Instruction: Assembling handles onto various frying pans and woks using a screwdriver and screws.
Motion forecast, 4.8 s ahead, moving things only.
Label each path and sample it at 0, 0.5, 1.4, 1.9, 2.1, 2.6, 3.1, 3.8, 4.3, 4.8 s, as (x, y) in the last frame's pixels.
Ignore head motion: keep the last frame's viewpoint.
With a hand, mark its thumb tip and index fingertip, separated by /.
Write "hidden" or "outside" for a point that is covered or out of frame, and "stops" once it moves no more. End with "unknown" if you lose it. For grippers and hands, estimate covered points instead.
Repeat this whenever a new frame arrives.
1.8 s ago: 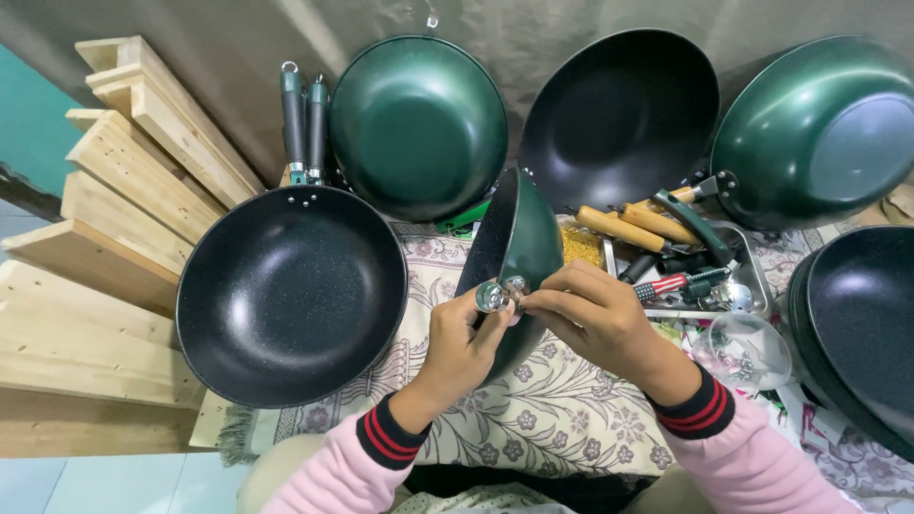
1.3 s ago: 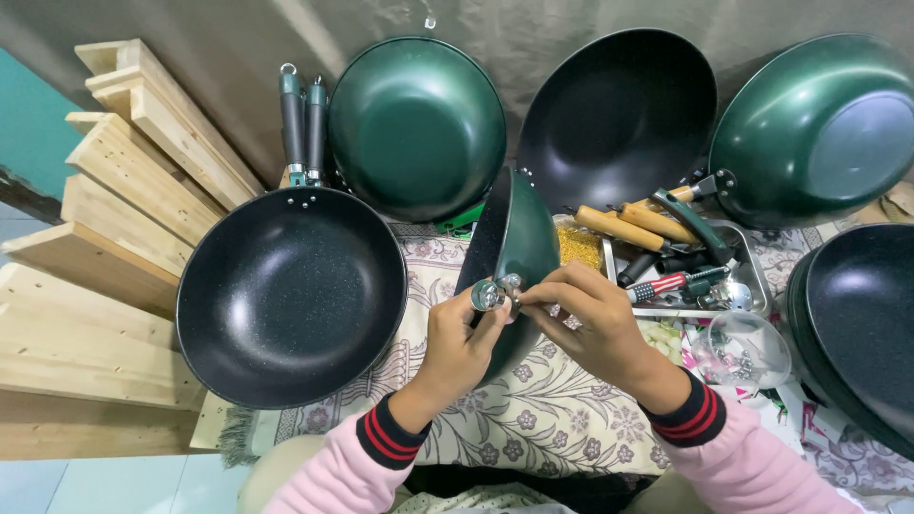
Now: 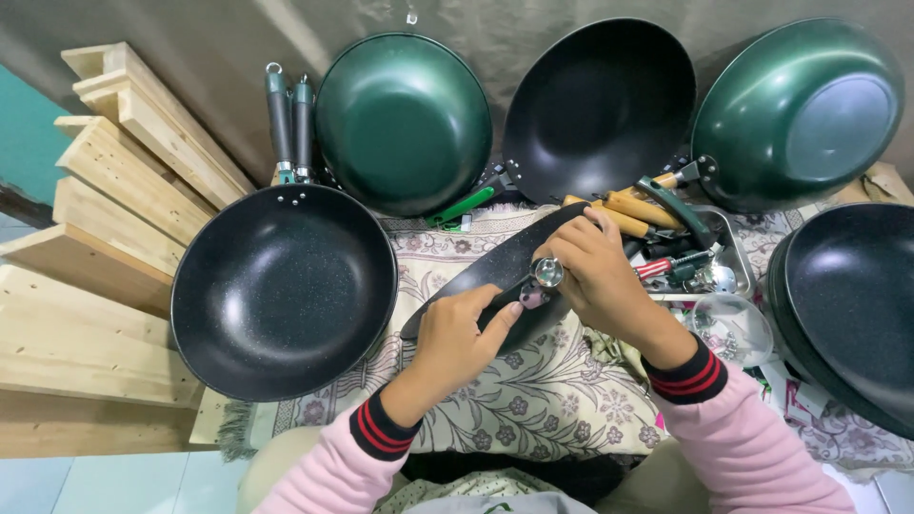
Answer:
green wok with speckled black interior and metal handle bracket: (500, 283) (497, 282) (496, 285) (502, 281) (509, 277) (511, 276) (504, 281) (496, 279) (482, 295) (484, 290)
left hand: (515, 300)/(507, 309) (506, 288)/(500, 314) (516, 300)/(504, 314) (511, 294)/(498, 309) (504, 286)/(491, 306) (496, 286)/(484, 310) (495, 290)/(484, 312) stops
right hand: (545, 259)/(540, 264) (538, 264)/(528, 268) (532, 271)/(522, 273) (575, 259)/(575, 229) (657, 243)/(658, 221) (705, 312)/(705, 310) (716, 316)/(723, 318) (648, 253)/(653, 248) (488, 266)/(488, 262) (510, 291)/(509, 295)

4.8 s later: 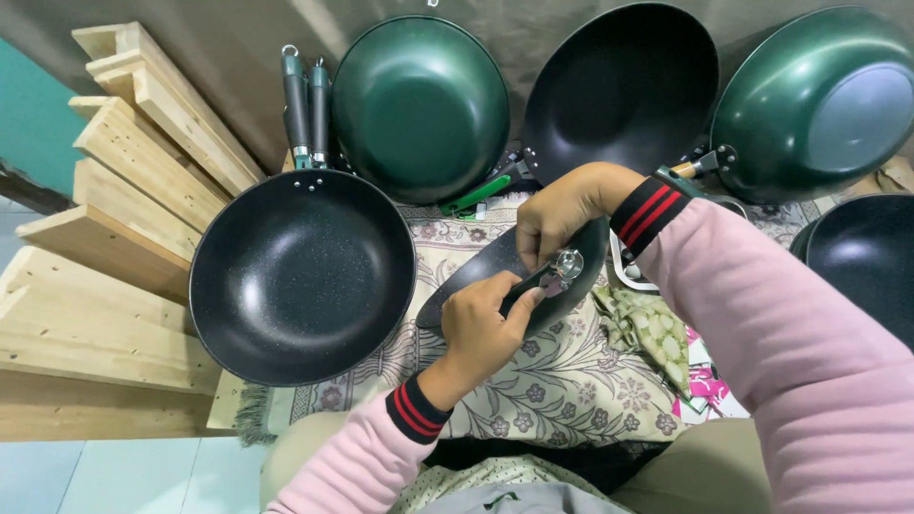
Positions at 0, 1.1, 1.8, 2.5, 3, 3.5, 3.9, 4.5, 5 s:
green wok with speckled black interior and metal handle bracket: (514, 277) (522, 275) (519, 278) (527, 252) stops
left hand: (536, 280)/(522, 302) (542, 282)/(535, 294) (529, 274)/(536, 285) (528, 272)/(537, 279) (527, 271)/(536, 278) (532, 274)/(540, 285) stops
right hand: (538, 279)/(536, 282) (565, 266)/(544, 288) (557, 246)/(548, 237) (551, 269)/(555, 265) (559, 267)/(550, 261) (551, 274)/(555, 267) (557, 271)/(548, 262) (551, 276)/(554, 266) (552, 273)/(556, 267)

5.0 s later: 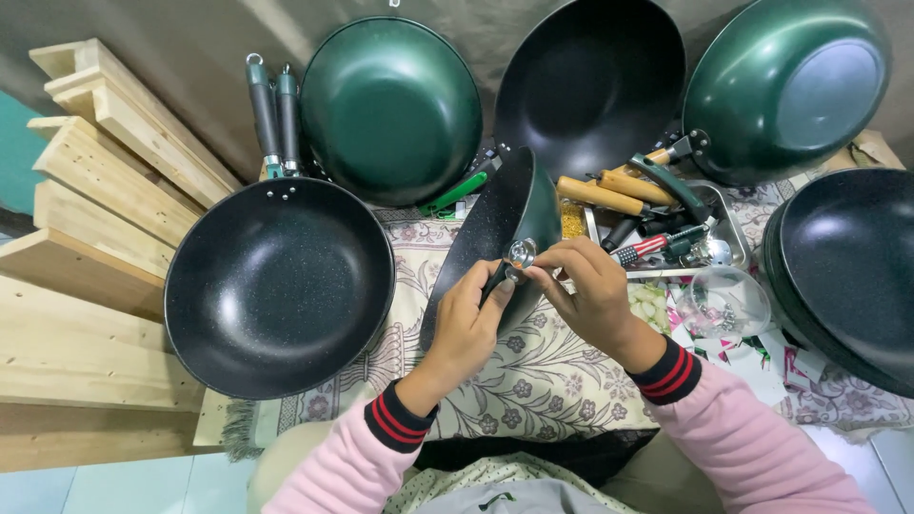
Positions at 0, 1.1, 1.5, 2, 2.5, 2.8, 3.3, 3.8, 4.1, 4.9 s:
left hand: (506, 268)/(517, 285) (501, 268)/(512, 281) (501, 268)/(513, 282) (501, 268)/(511, 284) (503, 267)/(515, 285) (501, 266)/(510, 285) (503, 266)/(515, 282) (498, 267)/(506, 281) (495, 264)/(503, 275) (487, 263)/(493, 269)
right hand: (529, 265)/(531, 259) (537, 260)/(529, 255) (534, 263)/(525, 256) (534, 265)/(527, 255) (532, 267)/(530, 256) (533, 268)/(532, 257) (535, 262)/(529, 256) (589, 240)/(588, 233) (707, 252)/(707, 252) (697, 304)/(694, 303)

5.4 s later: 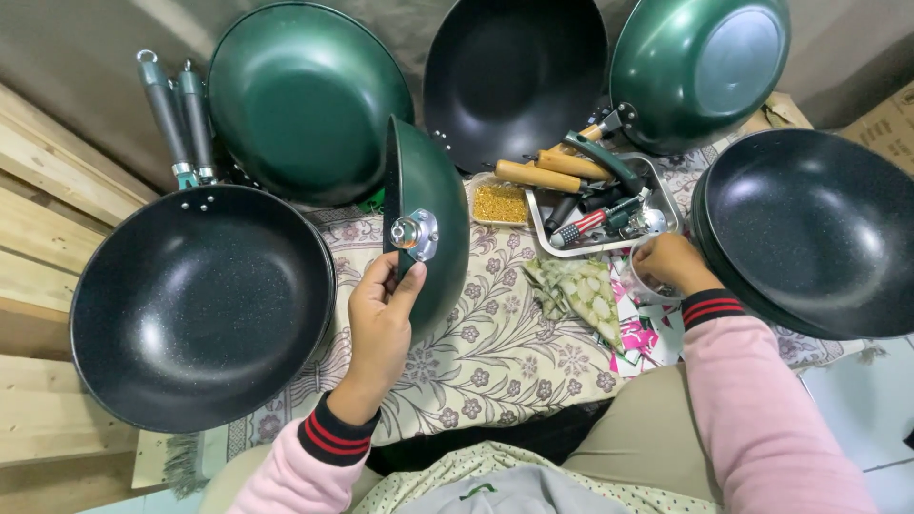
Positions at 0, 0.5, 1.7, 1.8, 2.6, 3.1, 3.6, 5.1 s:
left hand: (421, 259)/(428, 266) (422, 261)/(429, 265) (454, 289)/(454, 270) (450, 290)/(449, 273) (450, 285)/(448, 270) stops
right hand: (632, 270)/(636, 266) (634, 262)/(638, 264) (456, 261)/(452, 258) (457, 260)/(451, 259) (449, 259)/(443, 263) (446, 259)/(439, 265) (445, 260)/(441, 261) (452, 267)/(446, 264)

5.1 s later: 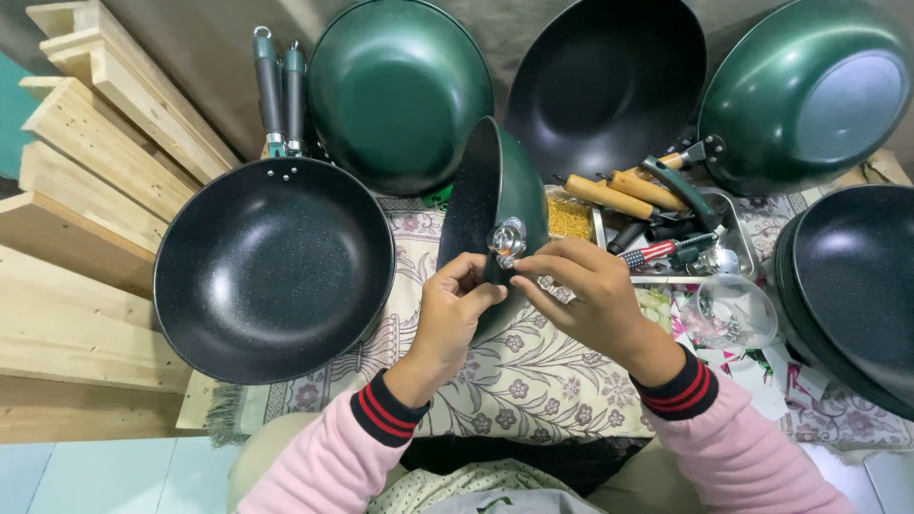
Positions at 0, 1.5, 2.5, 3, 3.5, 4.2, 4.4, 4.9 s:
green wok with speckled black interior and metal handle bracket: (491, 224) (494, 226) (495, 228) (494, 225) (493, 229) (495, 241) (495, 246) (503, 272)
left hand: (505, 288)/(505, 274) (509, 292)/(512, 276) (509, 295)/(512, 279) (508, 294)/(511, 281) (507, 296)/(510, 283) (526, 308)/(528, 299) (529, 307)/(534, 298) (557, 346)/(568, 316)
right hand: (518, 274)/(514, 270) (519, 263)/(511, 267) (520, 263)/(516, 268) (519, 269)/(521, 257) (517, 271)/(517, 267) (526, 278)/(538, 279) (531, 272)/(547, 265) (541, 289)/(581, 224)

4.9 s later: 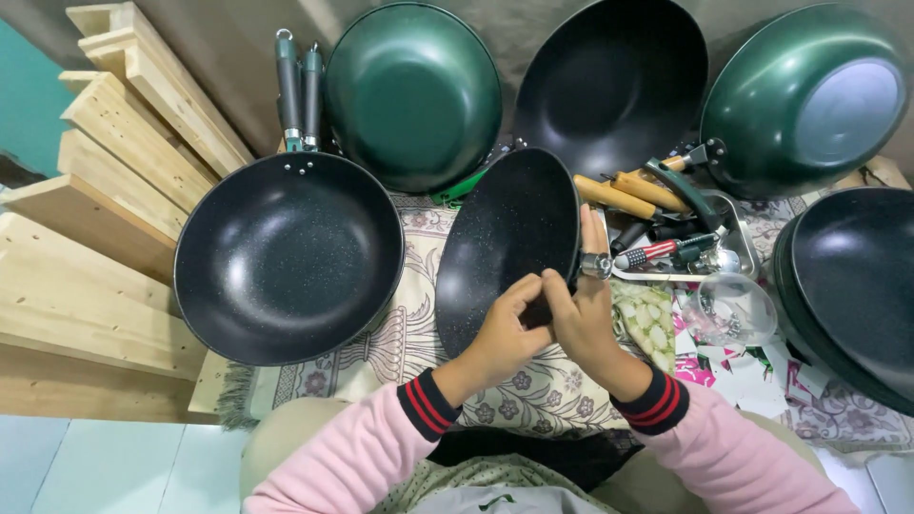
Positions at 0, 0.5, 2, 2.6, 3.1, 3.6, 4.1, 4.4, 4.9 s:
green wok with speckled black interior and metal handle bracket: (511, 254) (541, 298) (517, 318) (515, 316) (524, 314) (531, 312) stops
screwdriver with American flag handle: (648, 253) (648, 253) (648, 253) (648, 253) (648, 253) (638, 259) (631, 258) (639, 232) (523, 256)
left hand: (562, 326)/(573, 297) (540, 307)/(560, 272) (475, 265)/(476, 242) (591, 273)/(614, 244) (618, 269)/(621, 260) (549, 304)/(557, 285) (513, 301)/(517, 288) (518, 294)/(519, 285) (528, 292)/(523, 282)
right hand: (547, 270)/(586, 207) (623, 264)/(593, 191) (616, 268)/(609, 264) (613, 298)/(610, 296) (624, 242)/(632, 240) (646, 243)/(646, 240) (634, 240)/(640, 239) (639, 222)/(643, 222) (520, 283)/(539, 255)

